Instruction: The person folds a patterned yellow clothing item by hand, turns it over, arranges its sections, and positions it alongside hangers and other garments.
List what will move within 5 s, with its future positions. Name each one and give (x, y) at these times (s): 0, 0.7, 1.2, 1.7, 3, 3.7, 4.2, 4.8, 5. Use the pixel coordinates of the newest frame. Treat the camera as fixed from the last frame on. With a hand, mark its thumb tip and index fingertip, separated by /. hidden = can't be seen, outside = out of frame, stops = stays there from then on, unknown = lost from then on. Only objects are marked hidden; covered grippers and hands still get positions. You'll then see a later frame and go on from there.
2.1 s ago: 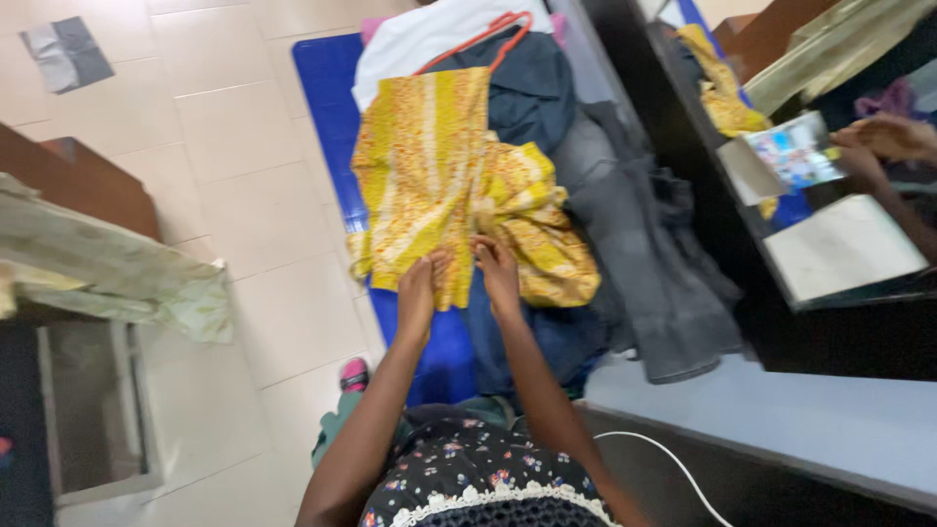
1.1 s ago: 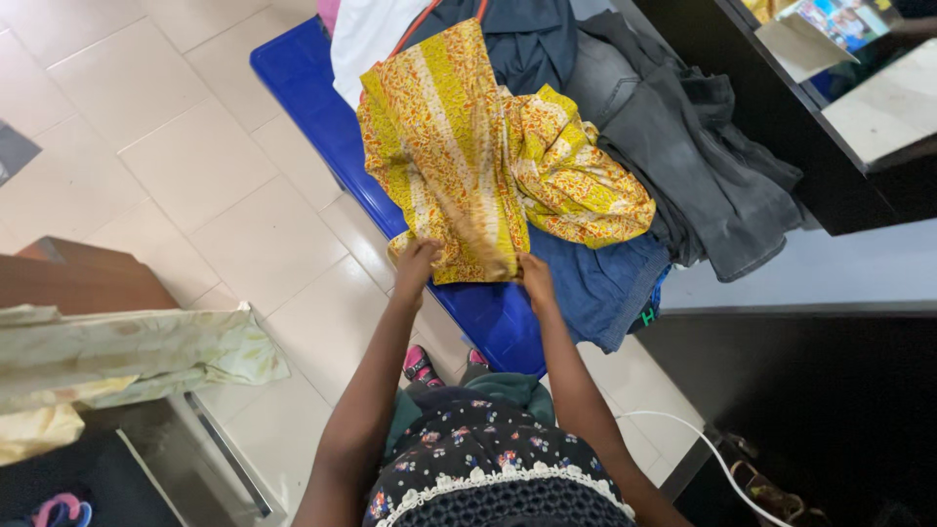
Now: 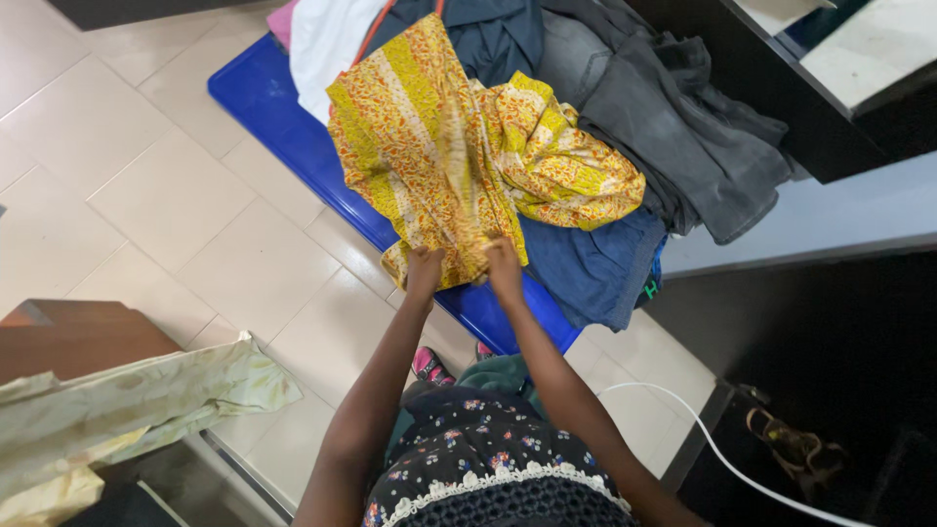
folded yellow patterned trousers: (422, 154) (425, 148) (433, 162) (433, 162) (385, 123) (386, 102) stops
orange plastic hanger: (388, 18) (388, 18) (388, 18) (388, 18) outside outside outside (491, 148) (519, 197)
left hand: (442, 249)/(425, 246) (449, 244)/(426, 230) (398, 197)/(407, 195) (382, 127)/(392, 129) (280, 3)/(275, 17) (261, 13)/(272, 25) (312, 75)/(324, 91) (407, 181)/(410, 182) (431, 231)/(438, 228)
right hand: (484, 246)/(488, 247) (511, 241)/(510, 232) (460, 184)/(453, 183) (454, 115)/(446, 113) (404, 60)/(416, 35) outside (386, 59)/(387, 56) (491, 202)/(483, 197) (505, 234)/(498, 236)

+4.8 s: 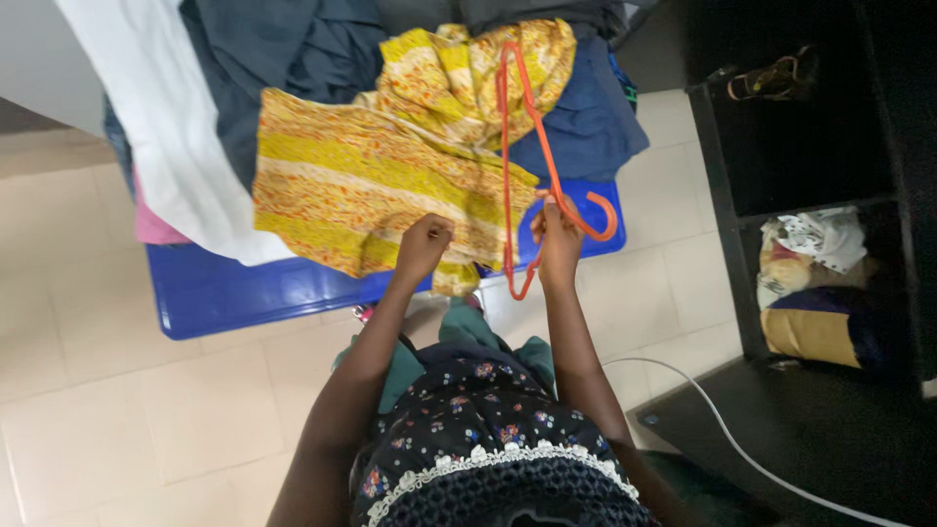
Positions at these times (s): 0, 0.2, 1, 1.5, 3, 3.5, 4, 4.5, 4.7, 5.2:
folded yellow patterned trousers: (378, 190) (378, 190) (397, 176) (393, 178) (424, 199) (435, 210) (480, 229) (485, 262) (465, 297) (410, 363)
orange plastic hanger: (534, 176) (588, 192) (556, 199) (527, 200) (393, 172) (423, 227) (354, 229) (429, 269) (394, 325) (329, 426)
left hand: (449, 231)/(450, 228) (509, 253)/(510, 243) (469, 219)/(458, 212) (519, 257)/(514, 249) (401, 216)/(403, 229) (426, 268)/(416, 286) (357, 264)/(360, 268) (414, 311)/(405, 329) (377, 368)/(368, 392) (314, 467)/(314, 499)
right hand: (552, 200)/(539, 199) (585, 212)/(579, 216) (561, 205)/(549, 208) (525, 215)/(517, 217) (580, 227)/(601, 183) (455, 176)/(454, 143) (574, 186)/(557, 177) (493, 196)/(482, 159) (477, 221)/(461, 194) (411, 269)/(407, 268)

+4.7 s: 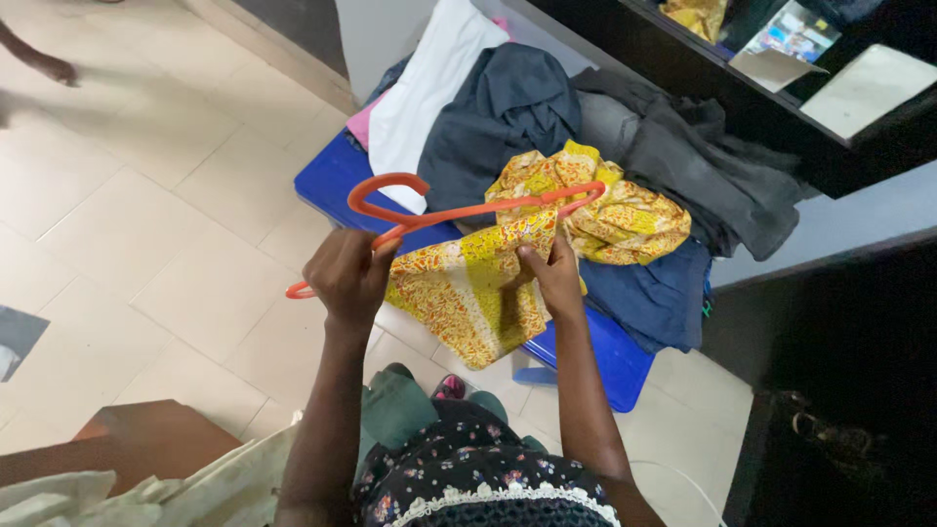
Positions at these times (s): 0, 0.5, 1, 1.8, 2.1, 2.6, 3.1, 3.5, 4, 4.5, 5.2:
folded yellow patterned trousers: (471, 285) (394, 293) (336, 299) (329, 294) (359, 293) (359, 293) (371, 298) (369, 302) (393, 297) (403, 297) (390, 290)
orange plastic hanger: (432, 227) (324, 247) (247, 262) (314, 229) (353, 220) (382, 236) (396, 241) (382, 249) (366, 252) (362, 263) (341, 256)
left hand: (401, 234)/(376, 247) (296, 256)/(268, 278) (224, 262)/(214, 260) (270, 237)/(248, 237) (274, 258)/(262, 261) (306, 284)/(309, 290) (306, 273)/(306, 274) (304, 273)/(297, 277) (360, 252)/(350, 255) (353, 265)/(345, 272) (330, 258)/(321, 265)
right hand: (522, 250)/(525, 228) (455, 237)/(451, 238) (374, 226)/(365, 228) (355, 213)/(348, 210) (382, 222)/(374, 206) (403, 235)/(403, 239) (419, 243)/(416, 244) (403, 245)/(410, 249) (439, 229)/(442, 220) (455, 235)/(460, 233) (448, 230)/(439, 224)

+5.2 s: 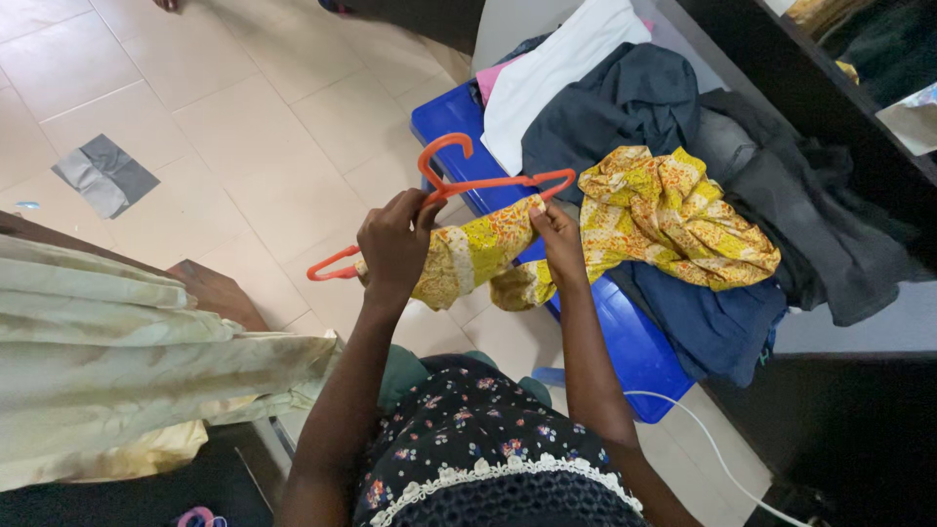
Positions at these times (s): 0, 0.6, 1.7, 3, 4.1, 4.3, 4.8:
folded yellow patterned trousers: (466, 255) (464, 251) (455, 243) (540, 304) (600, 322) (592, 305) (499, 212)
orange plastic hanger: (451, 202) (446, 209) (473, 158) hidden (909, 267) (877, 224) outside
left hand: (441, 201)/(430, 206) (451, 209)/(438, 209) (400, 217)/(378, 198) (511, 257)/(513, 255) (598, 258)/(593, 230) (586, 235)/(577, 224) (513, 31)/outside
right hand: (534, 213)/(526, 205) (540, 216)/(531, 212) (519, 175)/(510, 165) (629, 311)/(633, 300) (632, 287)/(632, 273) (637, 282)/(643, 261) (641, 176)/(630, 172)

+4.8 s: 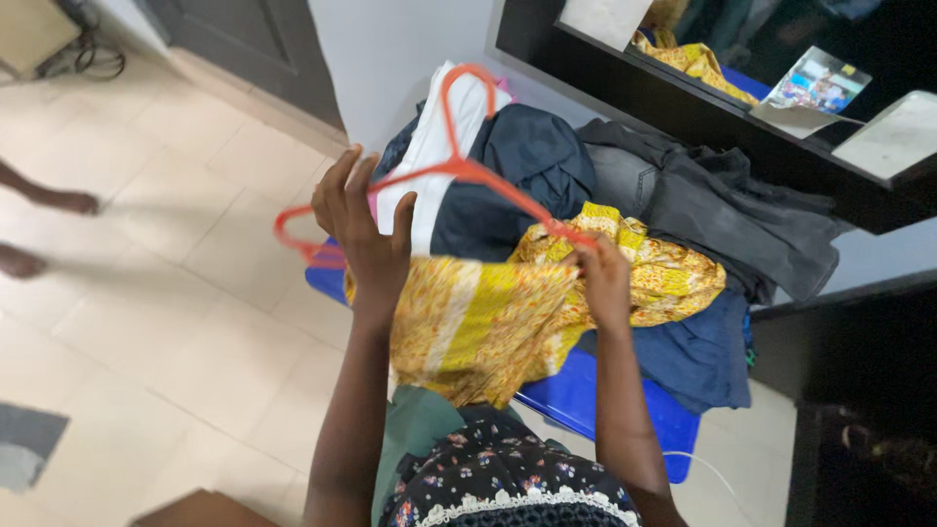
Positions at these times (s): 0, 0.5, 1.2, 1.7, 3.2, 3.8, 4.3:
folded yellow patterned trousers: (461, 322) (422, 197) (452, 212) (456, 203) (433, 211) (444, 212) (441, 213)
orange plastic hanger: (447, 193) (484, 101) (534, 70) stops
left hand: (411, 194)/(373, 162) (388, 189)/(379, 165) (397, 231)/(375, 201) (358, 253)/(354, 246) (319, 257)/(321, 258) (328, 261)/(331, 263) (325, 265)/(325, 265)
right hand: (585, 246)/(573, 242) (532, 176)/(527, 174) (505, 250)/(509, 247) (445, 292)/(454, 297) (401, 297)/(414, 283) (409, 293)/(406, 303) (397, 306)/(404, 311)

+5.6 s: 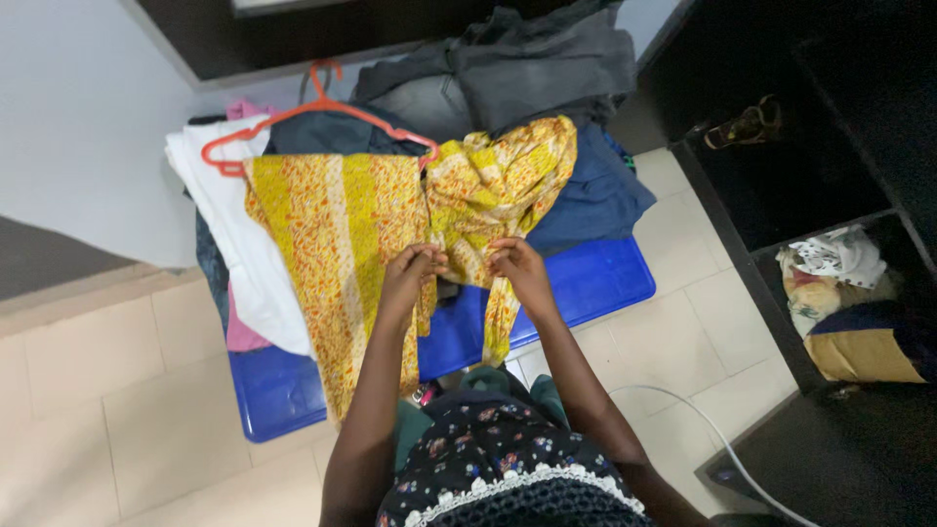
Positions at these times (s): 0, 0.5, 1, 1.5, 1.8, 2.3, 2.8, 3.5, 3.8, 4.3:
crumpled yellow patterned top: (495, 190) (495, 190) (510, 174) (553, 157) (510, 202) (446, 264) (361, 354) (338, 397) (335, 385) (303, 360)
left hand: (427, 251)/(437, 248) (491, 184)/(498, 182) (523, 175)/(504, 157) (531, 171)/(511, 162) (498, 173)/(483, 162) (371, 335)/(356, 332) (363, 411)/(279, 466) (297, 504)/(239, 526) (302, 463)/(245, 478) (284, 435)/(257, 451)
right hand: (497, 256)/(494, 248) (586, 133)/(592, 126) (585, 148)/(594, 113) (657, 87)/(651, 57) (541, 176)/(550, 132) (493, 199)/(482, 186) (375, 321)/(347, 322) (364, 354)/(343, 347) (307, 342)/(285, 333) (290, 326)/(270, 319)

